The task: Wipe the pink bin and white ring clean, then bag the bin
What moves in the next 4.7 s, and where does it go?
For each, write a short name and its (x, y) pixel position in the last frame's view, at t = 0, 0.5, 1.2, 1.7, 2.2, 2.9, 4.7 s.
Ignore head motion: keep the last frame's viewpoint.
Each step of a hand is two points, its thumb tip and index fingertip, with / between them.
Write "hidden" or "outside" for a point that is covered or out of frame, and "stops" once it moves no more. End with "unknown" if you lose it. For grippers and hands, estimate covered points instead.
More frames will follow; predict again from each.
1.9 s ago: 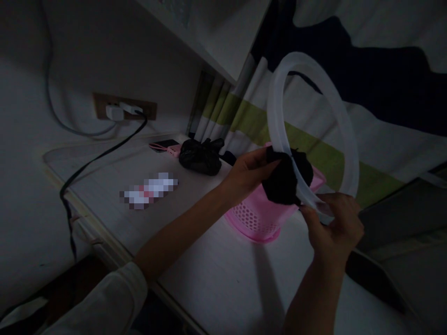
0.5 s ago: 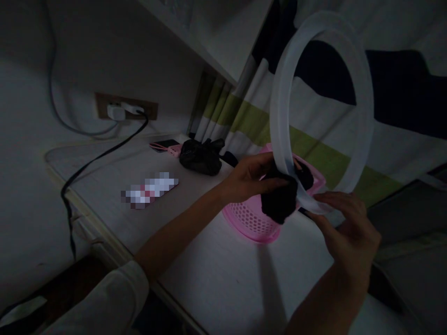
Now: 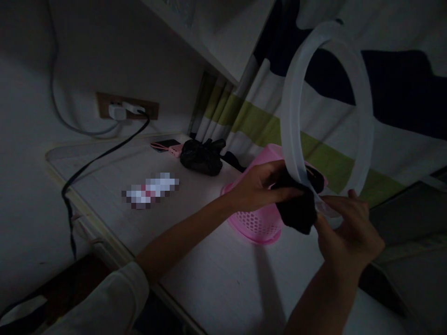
white plastic ring: (327, 123) (307, 142) (301, 137) (307, 142) (329, 122) (347, 97) (397, 128)
black wiping cloth: (299, 200) (300, 205) (275, 198) (277, 188) (302, 204) (297, 204) (305, 226)
left hand: (305, 197)/(312, 177) (307, 204)/(311, 184) (284, 190)/(293, 178) (279, 180)/(288, 162) (308, 214)/(322, 182) (307, 210)/(313, 188) (312, 234)/(328, 211)
right hand: (306, 209)/(317, 203) (304, 204)/(314, 196) (299, 227)/(302, 209) (305, 228)/(307, 214) (303, 213)/(310, 208) (297, 208)/(297, 191) (305, 208)/(308, 194)

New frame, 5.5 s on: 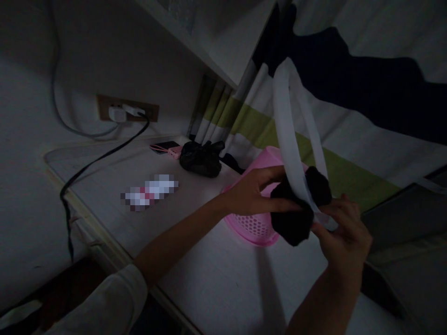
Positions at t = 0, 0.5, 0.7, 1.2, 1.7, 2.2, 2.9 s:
white plastic ring: (302, 144) (308, 146) (309, 141) (306, 137) (317, 130) (310, 120) (316, 120)
black wiping cloth: (297, 209) (301, 215) (292, 210) (282, 190) (298, 209) (278, 201) (295, 203)
left hand: (304, 215)/(309, 184) (309, 220)/(317, 200) (299, 213)/(308, 194) (288, 187)/(294, 172) (307, 217)/(318, 192) (287, 209)/(297, 183) (302, 213)/(307, 179)
right hand: (305, 221)/(310, 212) (305, 217)/(309, 209) (298, 221)/(306, 205) (302, 218)/(301, 206) (301, 214)/(301, 197) (313, 214)/(314, 198) (310, 214)/(310, 201)

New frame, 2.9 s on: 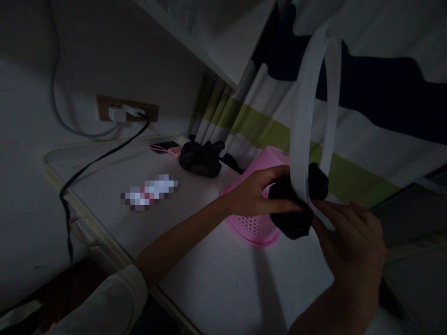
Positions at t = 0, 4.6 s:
white plastic ring: (316, 119) (306, 271)
black wiping cloth: (295, 203) (202, 186)
left hand: (302, 213)/(307, 179) (219, 208)/(226, 213)
right hand: (311, 214)/(310, 201) (276, 244)/(270, 243)

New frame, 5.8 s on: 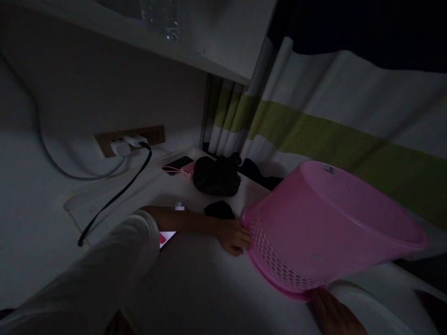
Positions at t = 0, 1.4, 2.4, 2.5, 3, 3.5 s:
pink perforated bin: (321, 231) (384, 302) (406, 303) (394, 287) (337, 240) (323, 238)
left hand: (242, 254)/(240, 252) (296, 228)/(294, 205) (299, 162)/(302, 175) (298, 159)/(301, 173) (292, 156)/(293, 162) (299, 144)/(300, 146)
right hand: (334, 313)/(311, 296) outside unknown

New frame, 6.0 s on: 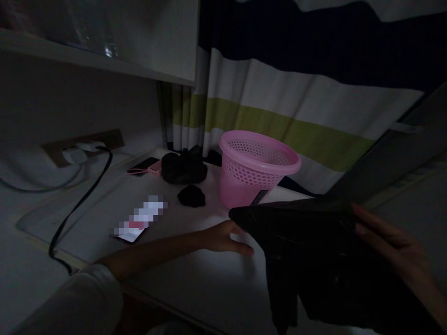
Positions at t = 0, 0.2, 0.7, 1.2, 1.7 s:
black plastic bin liner: (328, 261) (299, 255) (246, 250) (221, 276) (230, 259)
left hand: (253, 257)/(260, 225) (246, 238)/(252, 222) (218, 216)/(224, 215) (215, 222)/(199, 240) (210, 287)/(225, 232)
right hand: (347, 222)/(342, 206) (316, 216)/(309, 202) (278, 234)/(275, 213) (260, 245)/(251, 243) (262, 213)/(266, 224)

